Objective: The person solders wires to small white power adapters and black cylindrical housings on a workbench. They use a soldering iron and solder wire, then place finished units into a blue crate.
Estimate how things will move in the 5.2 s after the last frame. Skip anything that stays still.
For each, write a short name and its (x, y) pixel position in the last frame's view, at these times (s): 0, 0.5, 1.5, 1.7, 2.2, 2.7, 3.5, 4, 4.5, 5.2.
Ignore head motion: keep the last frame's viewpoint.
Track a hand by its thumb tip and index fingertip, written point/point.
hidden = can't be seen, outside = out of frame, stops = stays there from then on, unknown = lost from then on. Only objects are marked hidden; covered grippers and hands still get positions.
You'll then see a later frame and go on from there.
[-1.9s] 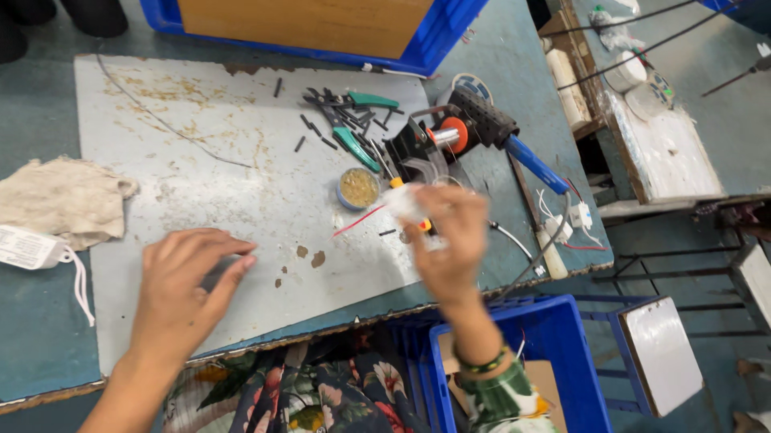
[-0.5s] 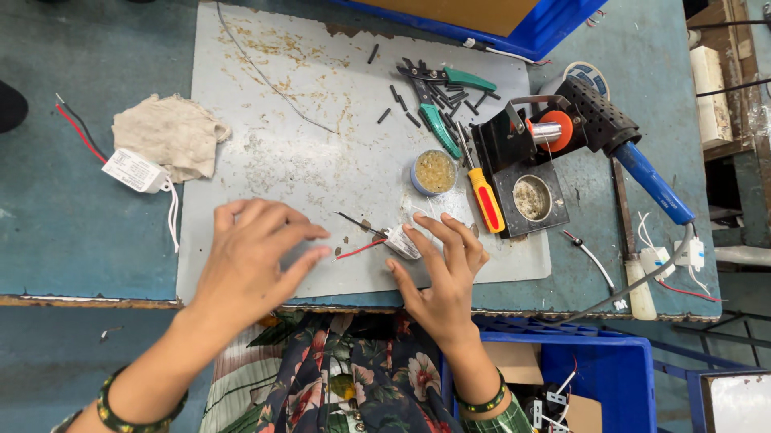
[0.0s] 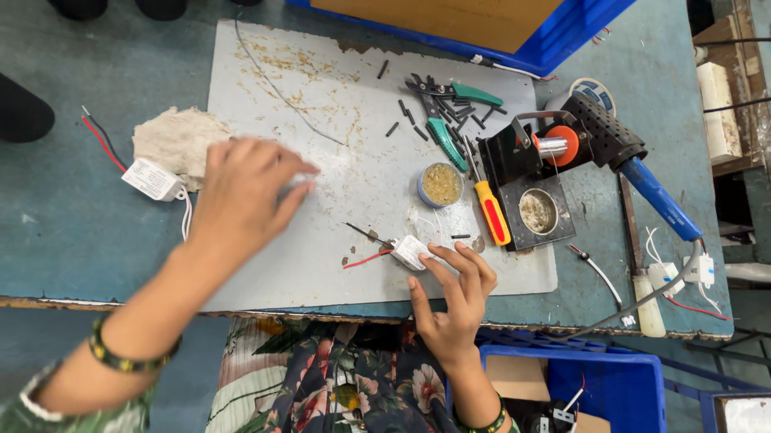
black cylindrical housing with wires: hidden hidden (210, 179) (208, 183) (197, 184) (197, 193) (194, 188) (209, 202) (209, 197) (206, 216)
blue-handled soldering iron: (637, 176) (637, 176) (637, 176) (637, 176) (637, 176) (637, 176) (631, 170) hidden hidden (588, 251)
left hand: (310, 189)/(312, 173) (204, 5)/outside (228, 221)/(262, 177) (250, 244)/(277, 186) (285, 207)/(281, 194) (296, 238)/(293, 225) (298, 211)/(293, 201) (232, 245)/(225, 244) (145, 190)/(128, 195) (308, 246)/(307, 239)
right hand: (413, 276)/(423, 257) (424, 276)/(430, 261) (425, 272)/(432, 260) (425, 274)/(431, 261) (427, 272)/(434, 260) (426, 271)/(433, 259) (649, 187)/(666, 184) (613, 224)/(601, 227) (554, 242)/(547, 251) (603, 279)/(597, 260)

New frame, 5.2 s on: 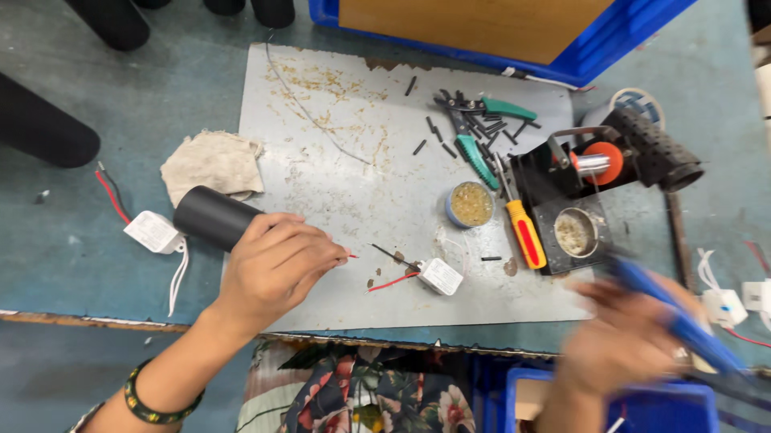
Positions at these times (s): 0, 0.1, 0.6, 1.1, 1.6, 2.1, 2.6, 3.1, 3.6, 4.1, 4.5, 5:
black cylindrical housing with wires: (237, 227) (231, 227) (210, 223) (211, 222) (211, 221) (216, 220) (230, 219) (224, 200) (239, 198) (229, 211) stops
blue-handled soldering iron: (632, 277) (524, 229) (408, 208) (401, 206) (397, 206) (436, 210) (553, 294) (581, 305) (584, 315) (567, 322) (550, 316) (542, 316)
left hand: (335, 259)/(334, 253) (336, 261)/(331, 254) (319, 259)/(313, 255) (317, 258)/(310, 251) (317, 257)/(311, 252) (319, 260)/(318, 253) (304, 293)/(311, 281) (341, 230)/(350, 212) (340, 225)/(343, 210) (347, 233)/(352, 217) (350, 236)/(358, 217) (354, 236)/(359, 217)
right hand: (645, 305)/(638, 283) (555, 252)/(560, 238) (427, 226)/(441, 207) (422, 226)/(436, 206) (420, 228)/(433, 206) (458, 229)/(479, 210) (584, 319)/(590, 292) (584, 325)/(578, 299) (574, 329)/(569, 306) (559, 330)/(555, 306) (548, 326)/(543, 304) (540, 325)/(535, 304)

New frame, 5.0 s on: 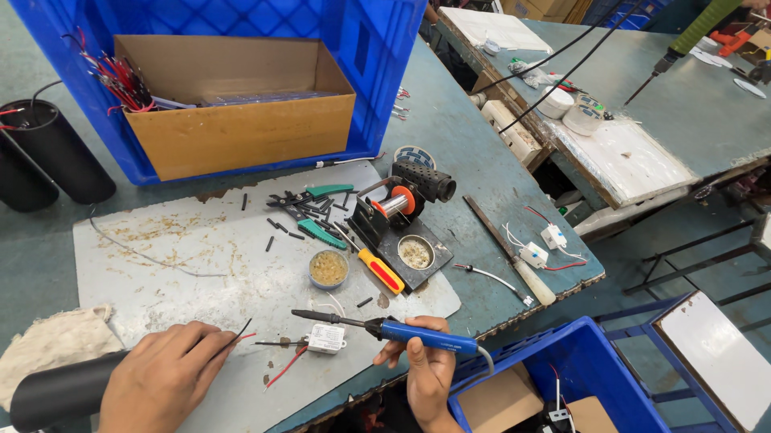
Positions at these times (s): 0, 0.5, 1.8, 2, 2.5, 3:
black cylindrical housing with wires: (84, 388) (81, 389) (95, 393) (102, 393) (118, 408) (118, 405)
blue-handled soldering iron: (389, 330) (387, 329) (378, 346) (377, 359) (363, 370) (343, 378)
left hand: (231, 352)/(229, 332) (232, 352)/(225, 338) (214, 378)/(226, 366) (214, 413)/(223, 398) (224, 425)/(227, 416) (225, 426)/(231, 414)
right hand: (414, 338)/(409, 324) (414, 339)/(408, 323) (397, 360)/(404, 332) (396, 370)/(407, 342) (381, 386)/(393, 356) (359, 399)/(371, 361)

